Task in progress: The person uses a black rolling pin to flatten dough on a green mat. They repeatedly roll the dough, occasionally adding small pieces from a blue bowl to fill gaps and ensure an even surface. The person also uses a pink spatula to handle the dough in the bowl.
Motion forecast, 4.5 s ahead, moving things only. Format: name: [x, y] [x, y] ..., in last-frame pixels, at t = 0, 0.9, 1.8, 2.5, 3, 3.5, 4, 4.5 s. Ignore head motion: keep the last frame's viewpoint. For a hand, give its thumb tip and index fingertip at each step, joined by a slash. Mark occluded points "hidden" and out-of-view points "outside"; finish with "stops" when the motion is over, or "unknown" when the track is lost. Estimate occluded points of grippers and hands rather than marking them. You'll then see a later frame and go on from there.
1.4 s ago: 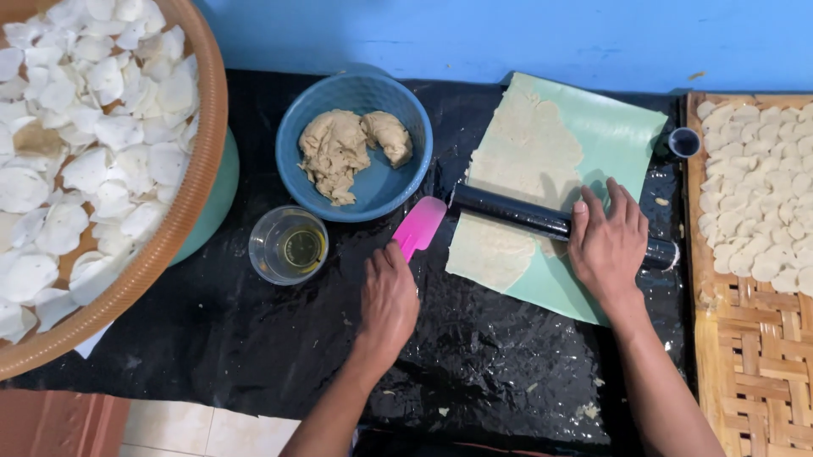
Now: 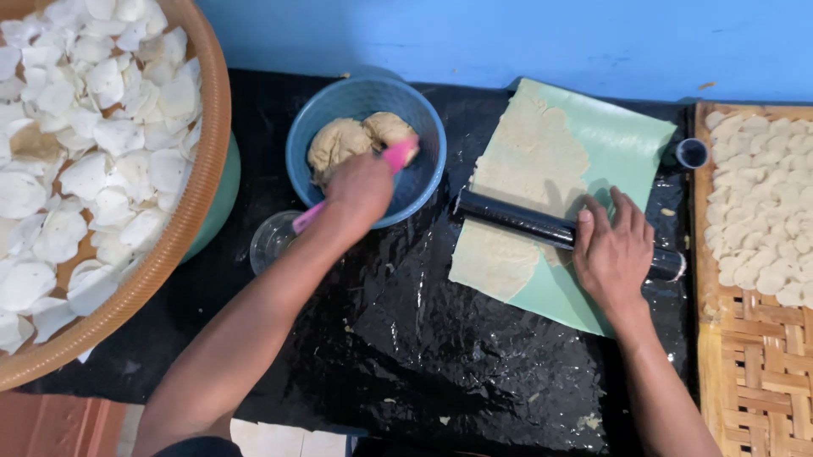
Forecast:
black rolling pin: [569, 234] [581, 213] [578, 222] [561, 225] [563, 252] [555, 228] [556, 249] [552, 269]
pink spatula: [360, 182] [473, 264] [405, 241] [399, 244] stops
small dough piece: hidden [533, 238] [535, 258] [534, 262] [534, 262] [534, 262] hidden hidden
left hand: [382, 176]/[377, 184] [489, 259]/[470, 270] [411, 247]/[401, 218] [509, 225]/[528, 196] [511, 268]/[517, 229] [532, 194]/[514, 147] [510, 262]/[516, 222] [508, 299]/[516, 254]
right hand: [585, 213]/[588, 197] [608, 209]/[607, 203] [537, 264]/[544, 255] [604, 259]/[611, 211] [581, 251]/[597, 207] [597, 182]/[629, 146] [594, 228]/[618, 197] [591, 260]/[621, 221]

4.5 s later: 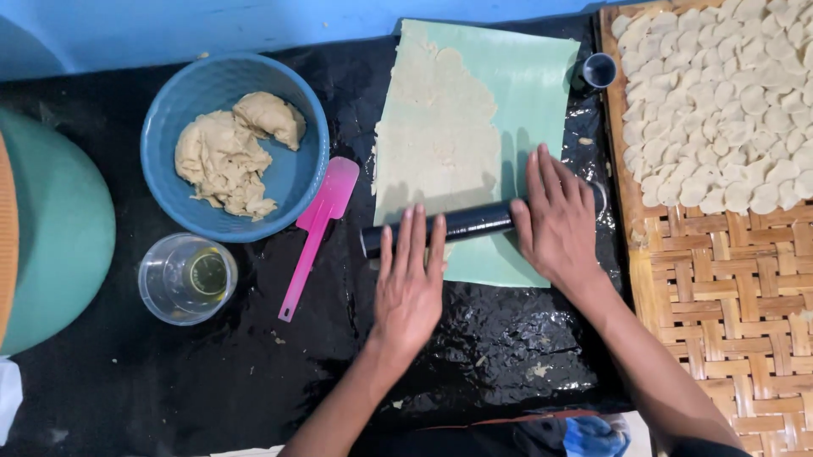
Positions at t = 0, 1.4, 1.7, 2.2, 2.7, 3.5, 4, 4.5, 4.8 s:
black rolling pin: [480, 221] [481, 239] [495, 267] [496, 253] [483, 260] [488, 194] [479, 239] [487, 299] [494, 325]
left hand: [443, 263]/[438, 216] [457, 261]/[427, 213] [464, 313]/[444, 264] [430, 255]/[442, 222] [437, 280]/[441, 242] [447, 141]/[413, 96] [450, 221]/[420, 173] [444, 332]/[430, 283] [436, 322]/[434, 287]
right hand: [517, 202]/[538, 152] [526, 214]/[538, 168] [534, 271]/[552, 227] [507, 302]/[501, 281] [496, 258]/[499, 218] [490, 126]/[509, 81] [492, 209]/[517, 164] [502, 317]/[520, 274] [511, 322]/[525, 287]

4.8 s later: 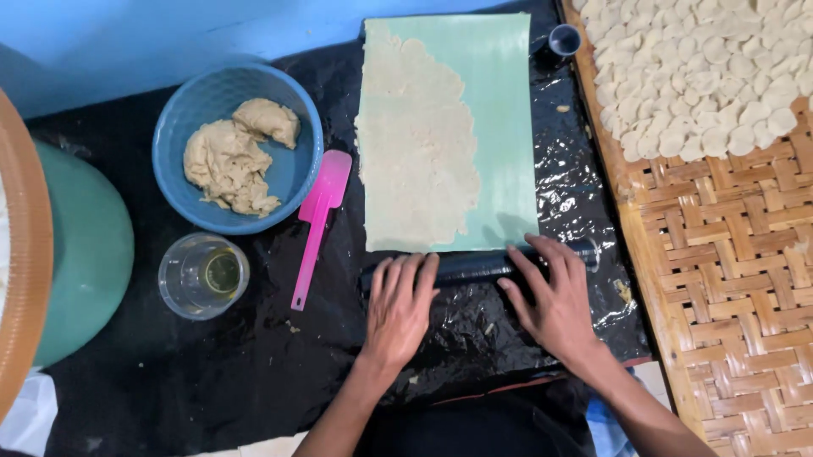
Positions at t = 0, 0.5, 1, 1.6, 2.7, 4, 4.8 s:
black rolling pin: [479, 267] [444, 179] [298, 169] [285, 205] [285, 205] [285, 205] [342, 179]
pink spatula: [320, 222] [320, 222] [320, 222] [304, 244] [236, 168] [277, 179] [230, 151]
oval dough piece: hidden hidden hidden hidden hidden [343, 116] [512, 209]
left hand: [434, 289]/[428, 254] [417, 243]/[399, 207] [335, 231]/[303, 216] [295, 283]/[278, 282] [232, 169]/[230, 182] [275, 181]/[276, 211] [341, 233]/[307, 206]
right hand: [507, 280]/[515, 243] [486, 252]/[494, 214] [521, 263]/[504, 239] [415, 260]/[408, 218] [317, 188]/[301, 140] [336, 134]/[355, 109] [512, 237]/[532, 197]

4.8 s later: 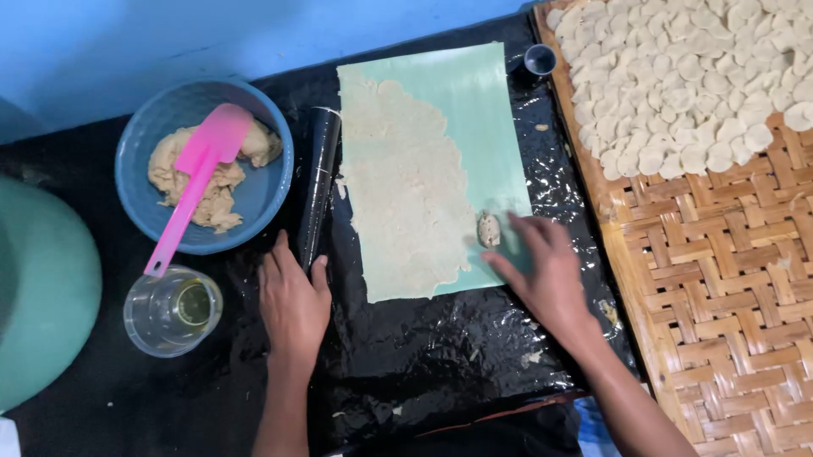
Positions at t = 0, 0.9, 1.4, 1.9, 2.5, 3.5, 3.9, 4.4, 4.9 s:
black rolling pin: [314, 209] [385, 213] [413, 224] [444, 223] [442, 201] [444, 244] [440, 252] [446, 214] [446, 197]
oval dough piece: [488, 230] [478, 210] [471, 220] stops
left hand: [319, 258]/[282, 232] [369, 261]/[340, 228] [393, 252]/[383, 212] [416, 249]/[429, 208] [425, 166]/[404, 126] [441, 287]/[445, 239] [437, 265]/[440, 229] [455, 221]/[432, 175] [451, 180]/[420, 131]
right hand: [489, 258]/[507, 218] [470, 230]/[478, 195] [488, 258]/[500, 231] [499, 203]/[507, 162] [498, 136]/[518, 101] [497, 250]/[518, 204] [507, 252]/[511, 216] [495, 201]/[506, 160] [492, 169]/[510, 121]

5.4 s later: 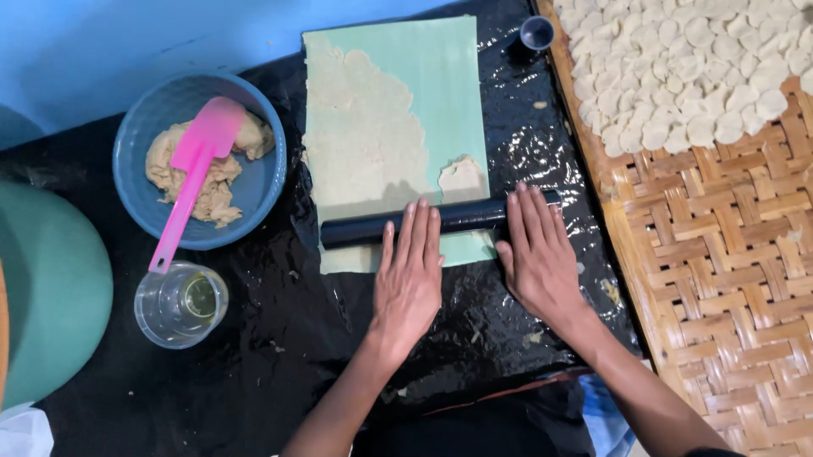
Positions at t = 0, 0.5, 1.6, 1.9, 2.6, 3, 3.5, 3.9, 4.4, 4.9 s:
black rolling pin: [441, 218] [433, 218] [433, 242] [436, 259] [424, 214] [436, 252] [442, 295] [442, 315] [445, 323] [433, 295]
left hand: [442, 257]/[430, 209] [427, 232]/[424, 199] [446, 284]/[432, 235] [440, 285]/[430, 245] [444, 202]/[411, 158] [454, 278]/[428, 229] [451, 331]/[434, 292] [438, 335]/[433, 297] [437, 341]/[437, 304] [438, 315]/[436, 276]
right hand: [500, 243]/[517, 194] [512, 194]/[517, 184] [503, 264]/[527, 218] [519, 298]/[525, 257] [491, 173]/[505, 125] [504, 251]/[526, 204] [527, 318]/[532, 286] [535, 287]/[537, 272] [487, 281]/[494, 269] [520, 246]/[518, 234]

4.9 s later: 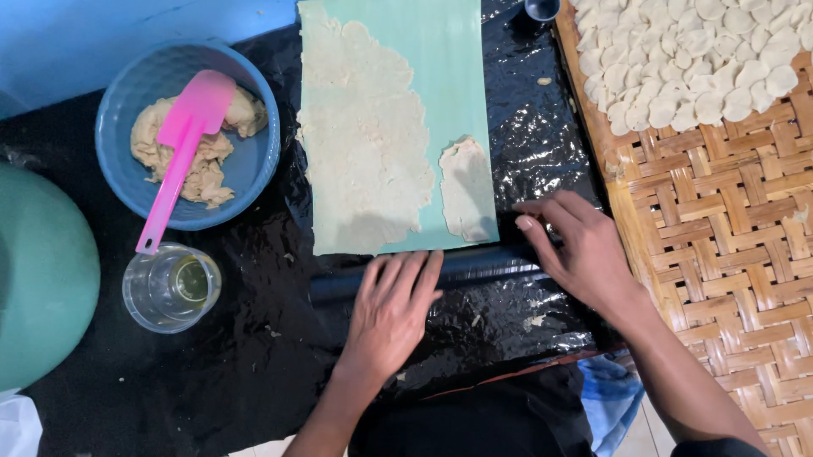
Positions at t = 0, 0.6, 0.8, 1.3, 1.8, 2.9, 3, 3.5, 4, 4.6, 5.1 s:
black rolling pin: [433, 272] [435, 232] [433, 202] [443, 240] [437, 264] [419, 111] [420, 105] [419, 100] [416, 101] [425, 153] [430, 176]
left hand: [438, 292]/[436, 252] [454, 231]/[418, 177] [444, 163]/[409, 116] [460, 262]/[427, 212] [426, 281]/[427, 248] [407, 35]/outside [395, 18]/outside [422, 127]/[413, 79] [422, 122]/[415, 67] [422, 199]/[419, 155] [416, 200]/[426, 161]
right hand: [523, 220]/[521, 208] [498, 202]/[518, 151] [498, 147]/[517, 100] [512, 241]/[542, 194] [526, 259]/[533, 223] [480, 6]/[486, 6] outside outside/[499, 21] [472, 57]/[475, 53] [489, 187]/[496, 134] [491, 188]/[490, 153]

